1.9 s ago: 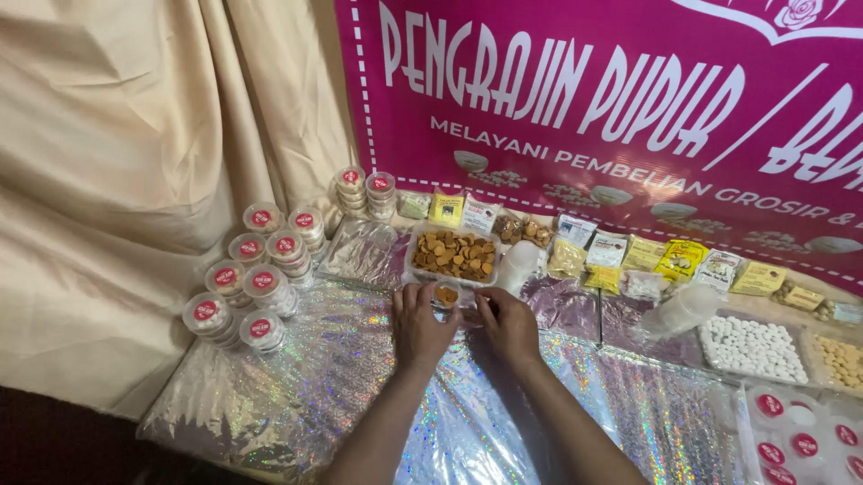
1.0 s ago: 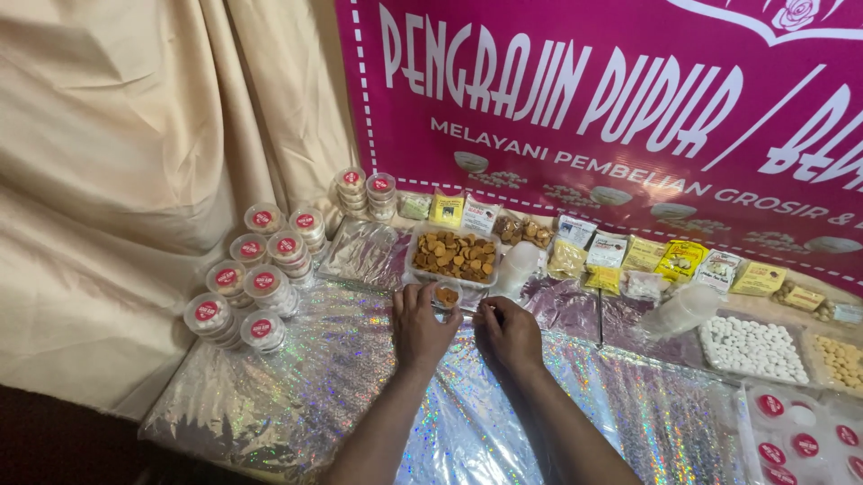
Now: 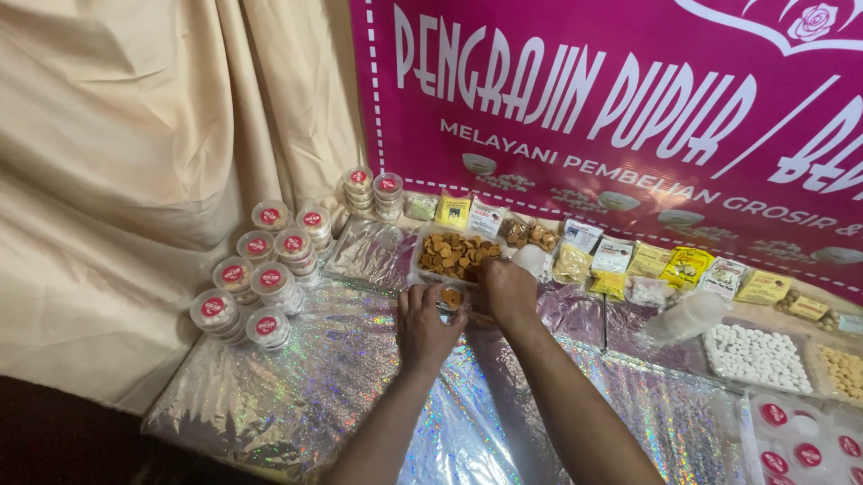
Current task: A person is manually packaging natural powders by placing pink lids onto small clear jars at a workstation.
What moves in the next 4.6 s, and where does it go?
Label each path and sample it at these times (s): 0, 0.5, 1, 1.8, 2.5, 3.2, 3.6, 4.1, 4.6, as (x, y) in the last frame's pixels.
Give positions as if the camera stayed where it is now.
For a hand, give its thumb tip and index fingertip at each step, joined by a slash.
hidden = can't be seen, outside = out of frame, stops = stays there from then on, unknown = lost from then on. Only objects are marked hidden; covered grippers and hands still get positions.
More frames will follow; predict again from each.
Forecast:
small clear jar: (450, 299) (452, 298) (450, 298) (451, 300) (453, 301) (539, 313) (591, 323) stops
left hand: (459, 315)/(441, 289) (459, 313)/(441, 288) (459, 313)/(440, 287) (462, 313)/(441, 288) (461, 313)/(441, 290) (539, 331)/(529, 298) (589, 342)/(579, 311) (592, 349)/(575, 309) (578, 356)/(571, 315)
right hand: (488, 280)/(483, 284) (481, 279)/(478, 280) (458, 293)/(458, 291) (474, 301)/(474, 292) (465, 309)/(462, 298) (549, 326)/(552, 311) (597, 339)/(602, 327) (596, 345)/(600, 332) (596, 347)/(601, 332)

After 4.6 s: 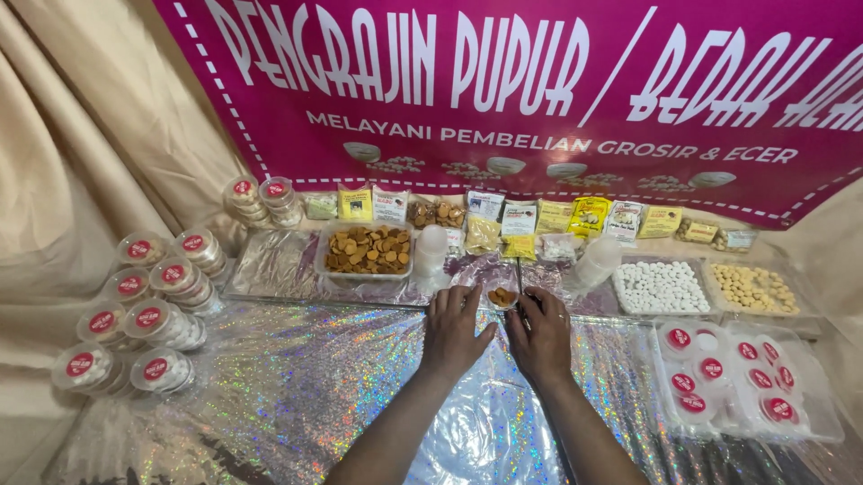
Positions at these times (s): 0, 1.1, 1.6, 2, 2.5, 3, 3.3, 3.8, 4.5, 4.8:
clear lid with pink label: hidden (715, 372) (710, 369) (716, 376) (631, 323) (526, 321) (511, 307) (503, 291) (502, 296) (505, 307)
left hand: (492, 325)/(480, 286) (613, 398)/(622, 372) (608, 411)/(616, 384) (605, 410)/(612, 384) (594, 359)/(590, 326) (513, 315)/(520, 305) (498, 308)/(499, 291) (490, 291)/(490, 280) (493, 294)/(491, 283) (492, 303)/(495, 300)
right hand: (510, 312)/(514, 297) (700, 365)/(710, 359) (689, 384)/(708, 374) (709, 377)/(706, 366) (649, 335)/(659, 310) (545, 319)/(545, 309) (526, 305)/(526, 301) (514, 288)/(515, 284) (513, 291)/(511, 290) (517, 298)/(516, 298)

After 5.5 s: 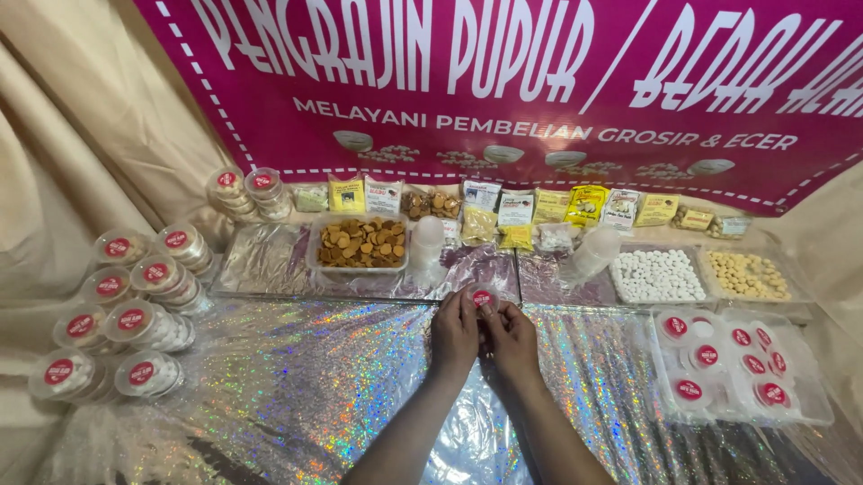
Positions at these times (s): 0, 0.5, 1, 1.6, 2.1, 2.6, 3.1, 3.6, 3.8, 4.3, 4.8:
small clear jar: (481, 302) (484, 309) (484, 310) (485, 315) (483, 316) (500, 312) (504, 308) stops
clear lid with pink label: (481, 298) (484, 304) (484, 306) (485, 310) (483, 310) (501, 308) (506, 304) (500, 300) stops
left hand: (464, 295)/(473, 285) (470, 296)/(482, 287) (472, 298)/(485, 287) (478, 298)/(477, 315) (475, 295)/(476, 312) (491, 309)/(493, 286) (505, 327)/(498, 286) (500, 318)/(492, 277) stops
right hand: (482, 308)/(477, 313) (498, 297)/(484, 316) (493, 291)/(486, 316) (481, 294)/(481, 322) (478, 293)/(474, 324) (511, 286)/(497, 317) (531, 291)/(508, 321) (518, 314)/(515, 300) (518, 315)/(516, 299) (512, 321)/(511, 298) (508, 326)/(528, 290)

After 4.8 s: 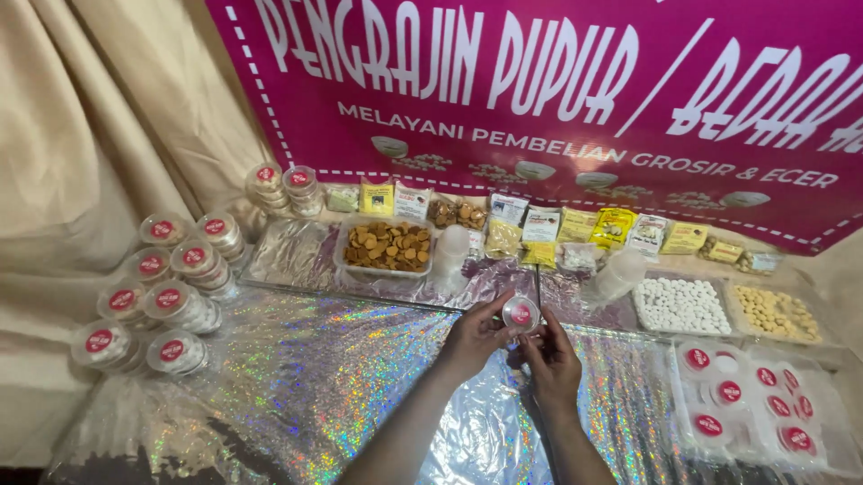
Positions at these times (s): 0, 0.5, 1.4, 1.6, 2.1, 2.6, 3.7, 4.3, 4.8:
small clear jar: (519, 319) (452, 340) (231, 346) (183, 349) (162, 350) stops
clear lid with pink label: (520, 314) (451, 336) (228, 342) (180, 345) (158, 346) stops
left hand: (516, 333)/(512, 291) (442, 350)/(444, 311) (219, 372)/(192, 337) (178, 375)/(151, 345) (145, 371)/(127, 344) (134, 376)/(127, 348) (447, 340)/(438, 295) (468, 347)/(465, 304) (466, 343)/(461, 303)
right hand: (525, 342)/(547, 309) (453, 360)/(461, 327) (236, 363)/(239, 327) (190, 366)/(195, 328) (171, 364)/(181, 326) (166, 368)/(184, 328) (489, 321)/(497, 290) (507, 327)/(523, 297) (508, 328)/(522, 297)

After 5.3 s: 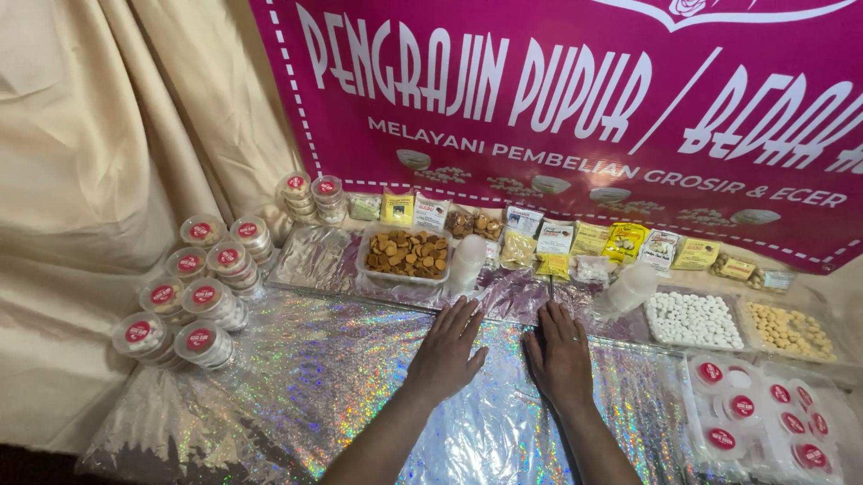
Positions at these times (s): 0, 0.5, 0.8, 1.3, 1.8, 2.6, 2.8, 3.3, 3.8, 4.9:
small clear jar: hidden (473, 249) (473, 249) (475, 243) (518, 228) (564, 307) (546, 315) (552, 316) (548, 316) (412, 297)
left hand: (487, 347)/(483, 310) (487, 346)/(483, 309) (486, 347)/(479, 319) (484, 348)/(477, 325) (487, 348)/(480, 312) (511, 337)/(508, 308) (532, 316)/(528, 296) (539, 317)/(537, 303) (541, 320)/(538, 304) (414, 318)/(401, 286)
right hand: (528, 336)/(541, 307) (525, 322)/(537, 296) (478, 261)/(500, 227) (469, 249)/(486, 225) (516, 242)/(532, 209) (550, 328)/(567, 304) (545, 332)/(565, 304) (544, 335)/(570, 300) (540, 333)/(565, 302) (414, 318)/(421, 286)

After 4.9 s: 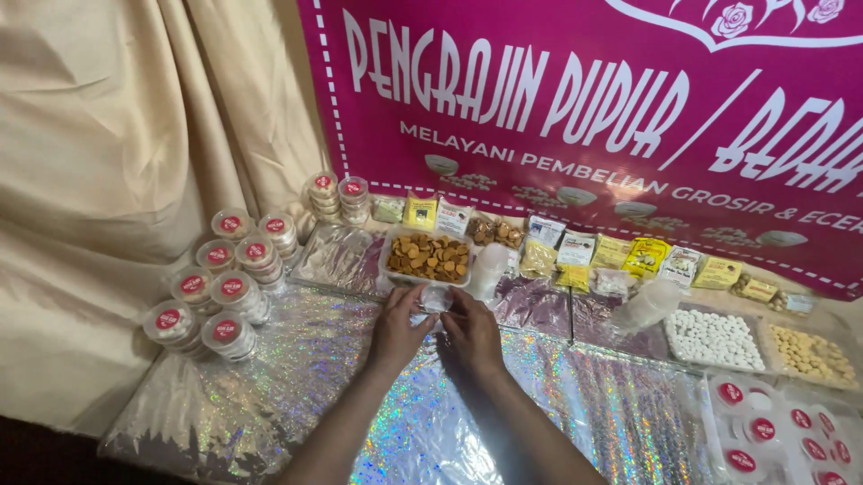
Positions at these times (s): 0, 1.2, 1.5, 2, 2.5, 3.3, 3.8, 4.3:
small clear jar: (434, 299) (413, 293) stops
left hand: (436, 319)/(424, 287) (421, 312)/(401, 287) stops
right hand: (436, 319)/(444, 289) (422, 309)/(419, 287) (431, 271)/(431, 265) (418, 270)/(423, 266) (425, 267)/(428, 266) (421, 297)/(423, 296) (423, 293)/(425, 291) (440, 302)/(439, 296)

